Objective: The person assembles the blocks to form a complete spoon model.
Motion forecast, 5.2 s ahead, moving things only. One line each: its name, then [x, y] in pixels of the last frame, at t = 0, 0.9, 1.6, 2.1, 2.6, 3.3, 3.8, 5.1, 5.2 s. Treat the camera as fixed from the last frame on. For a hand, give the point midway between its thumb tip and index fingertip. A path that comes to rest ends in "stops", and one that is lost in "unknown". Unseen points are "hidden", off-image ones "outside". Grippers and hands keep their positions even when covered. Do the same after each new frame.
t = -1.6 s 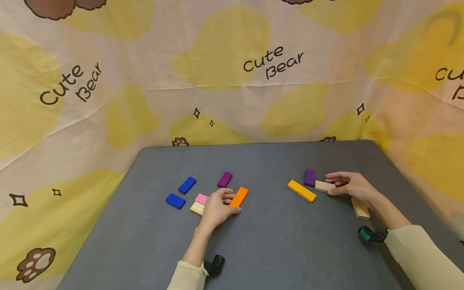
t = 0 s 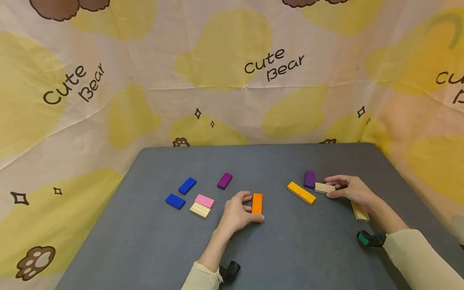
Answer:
plain light wooden block: [325, 188] [325, 188] [325, 183] [313, 180] [279, 187] [265, 185] [262, 187] stops
right hand: [322, 187] [323, 188] [323, 183] [312, 180] [278, 187] [264, 185] [261, 186] stops

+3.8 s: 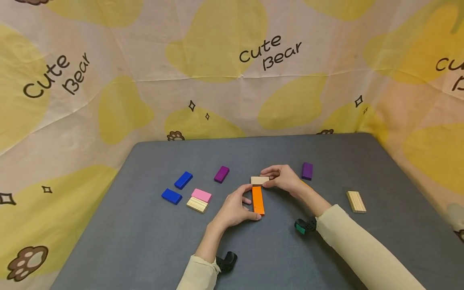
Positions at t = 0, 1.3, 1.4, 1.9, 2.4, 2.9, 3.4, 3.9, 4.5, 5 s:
right hand: [258, 179] [256, 179] [255, 180] [256, 180] [255, 181] [255, 181] [280, 182] [335, 192] [357, 199] [354, 202]

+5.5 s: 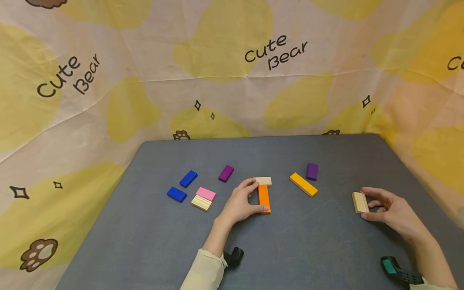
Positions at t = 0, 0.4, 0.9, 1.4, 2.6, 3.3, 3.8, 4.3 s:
striped wooden block: [360, 202] [361, 202] [356, 202] [316, 205] [268, 224] stops
right hand: [358, 202] [358, 202] [354, 201] [314, 205] [267, 227] [264, 226] stops

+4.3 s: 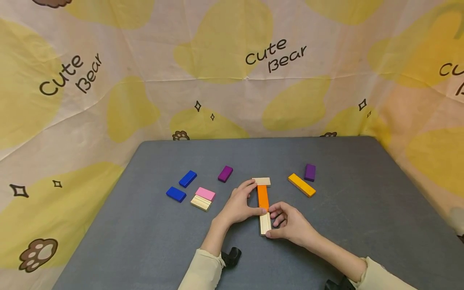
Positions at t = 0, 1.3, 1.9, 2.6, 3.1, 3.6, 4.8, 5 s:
violet block: [310, 172] [310, 172] [310, 173] [310, 173] [310, 173] [311, 172] [280, 245] [279, 246]
right hand: [263, 223] [314, 169] [309, 173] [308, 175] [309, 174] [308, 172] [278, 247] [277, 252]

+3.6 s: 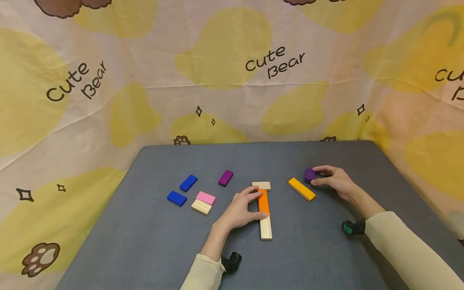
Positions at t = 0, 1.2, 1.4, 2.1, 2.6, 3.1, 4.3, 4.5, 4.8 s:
violet block: [310, 176] [280, 248] [279, 249] [269, 252] stops
right hand: [308, 175] [278, 250] [277, 254] [268, 254] [267, 255] [266, 255] [301, 182] [307, 189] [307, 191]

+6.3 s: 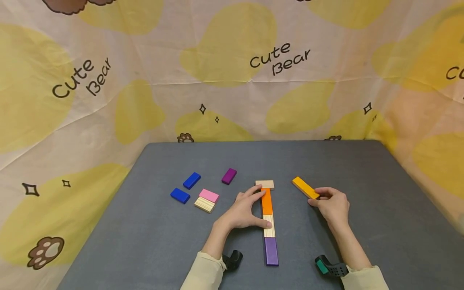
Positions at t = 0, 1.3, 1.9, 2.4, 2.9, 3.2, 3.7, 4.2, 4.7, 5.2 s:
long yellow block: [306, 188] [308, 189] [307, 188] [282, 171] [277, 173] [269, 174] [263, 177] stops
right hand: [309, 197] [310, 196] [309, 196] [288, 175] [283, 174] [274, 176] [269, 177] stops

